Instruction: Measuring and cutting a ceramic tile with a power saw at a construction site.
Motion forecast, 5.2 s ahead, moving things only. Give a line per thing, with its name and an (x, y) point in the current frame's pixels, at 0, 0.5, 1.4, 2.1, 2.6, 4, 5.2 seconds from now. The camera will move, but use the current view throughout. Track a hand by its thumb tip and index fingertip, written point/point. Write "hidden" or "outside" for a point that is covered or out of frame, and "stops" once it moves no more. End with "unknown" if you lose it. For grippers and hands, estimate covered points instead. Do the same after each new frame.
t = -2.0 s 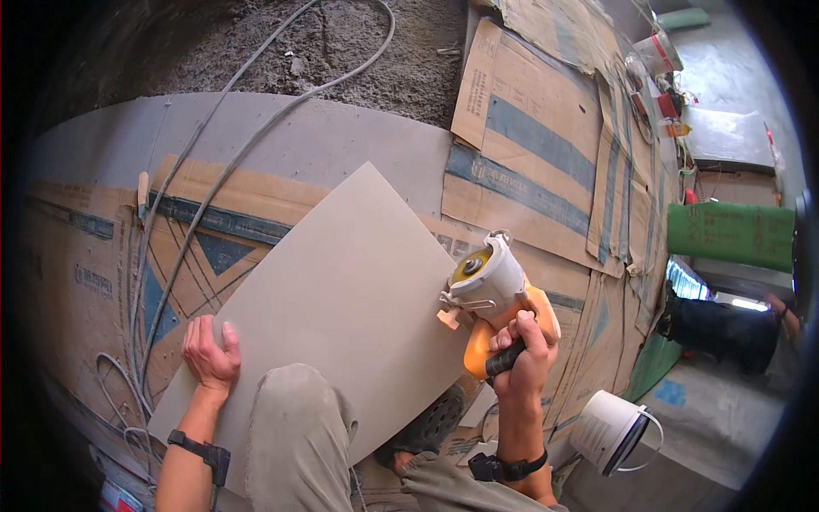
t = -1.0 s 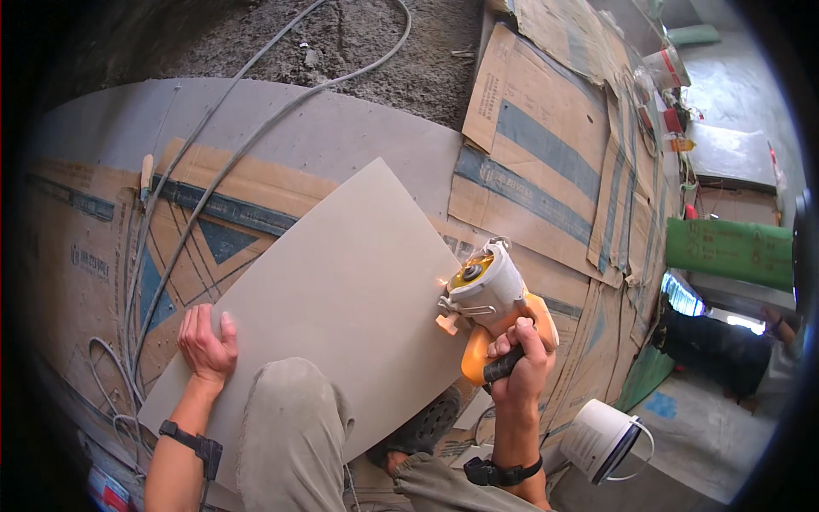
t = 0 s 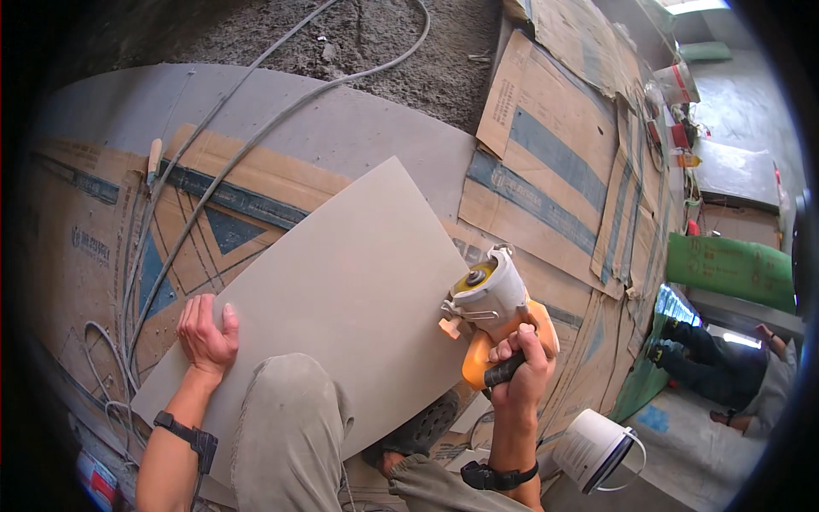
orange and grey handheld power saw: (500, 311) (500, 312) (568, 332) (548, 401) (521, 381) (511, 376) (511, 376)
left hand: (227, 308)/(214, 302) (227, 307)/(213, 301) (221, 300)/(208, 300) stops
right hand: (525, 326)/(526, 328) (525, 326)/(522, 328) (594, 353)/(591, 344) (561, 422)/(564, 414) (529, 404)/(534, 400) (524, 396)/(528, 393) (524, 398)/(527, 395)

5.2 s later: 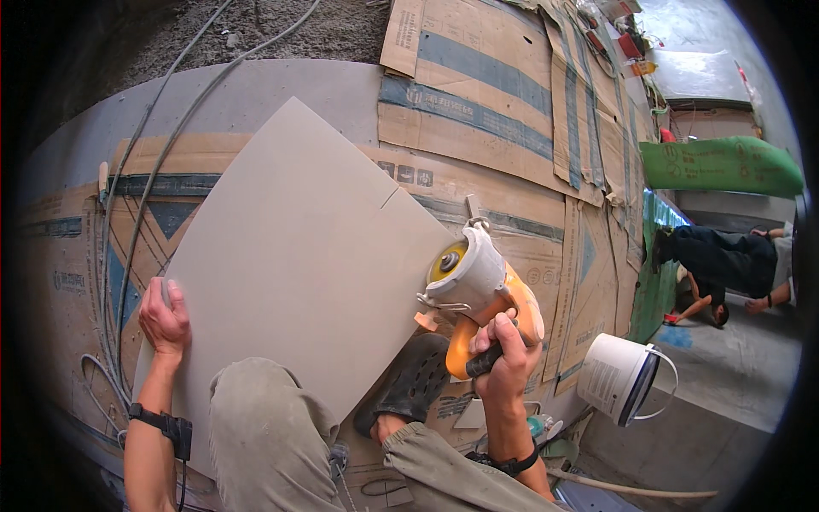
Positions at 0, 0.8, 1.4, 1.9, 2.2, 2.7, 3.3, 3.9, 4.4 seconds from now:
orange and grey handheld power saw: (480, 293) (480, 293) (479, 293) (479, 292) (478, 293) (478, 293) (516, 283) (517, 260) (531, 256)
large beige ceramic tile: (296, 271) (295, 272) (294, 271) (294, 271) (295, 271) (295, 270) (295, 268) (290, 286) (291, 292)

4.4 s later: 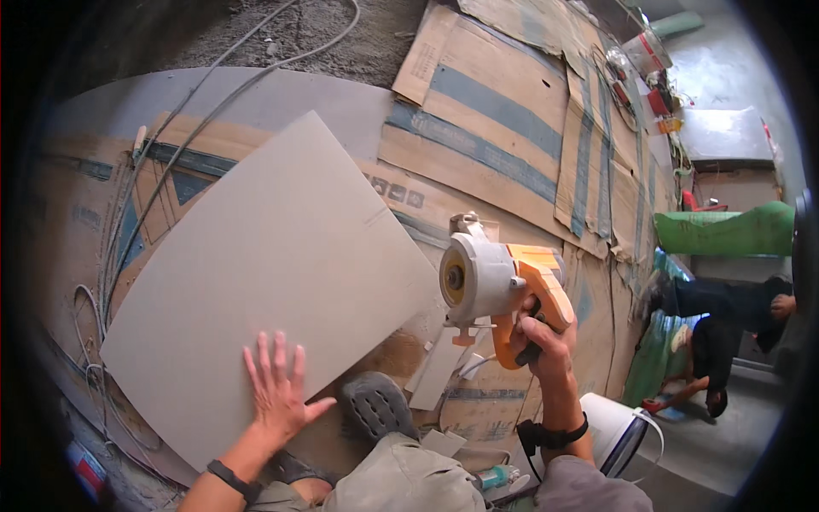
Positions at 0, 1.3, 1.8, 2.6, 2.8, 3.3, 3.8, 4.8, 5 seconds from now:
orange and grey handheld power saw: (500, 285) (456, 273) (453, 270) stops
large beige ceramic tile: (271, 282) (228, 277) (222, 279) (217, 285) (217, 286) (217, 285) (217, 285) hidden hidden
left hand: (304, 382)/(291, 340) (284, 343)/(286, 318) stops
right hand: (527, 320)/(527, 302) (478, 318)/(482, 308) (481, 308)/(484, 304) stops

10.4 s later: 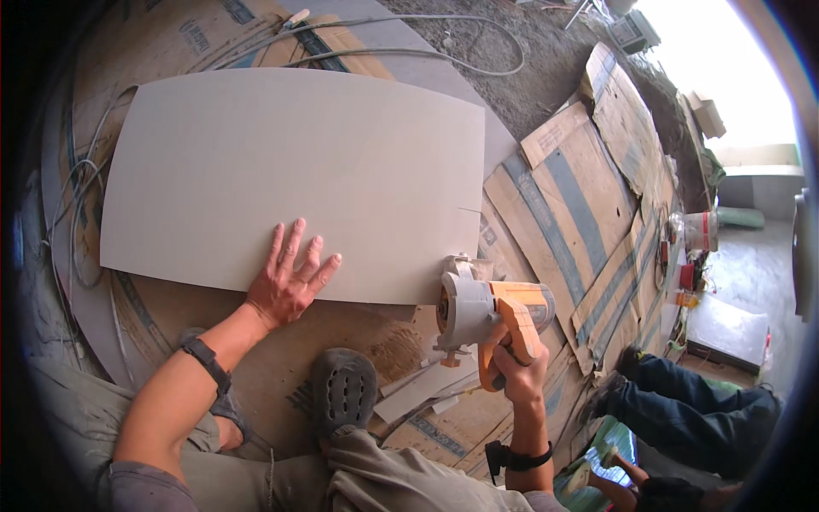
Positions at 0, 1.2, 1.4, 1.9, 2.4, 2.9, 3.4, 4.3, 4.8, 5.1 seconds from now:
orange and grey handheld power saw: (491, 314) (490, 309) (489, 308) (489, 307) (491, 312) (492, 317) (522, 306) (508, 266) stops

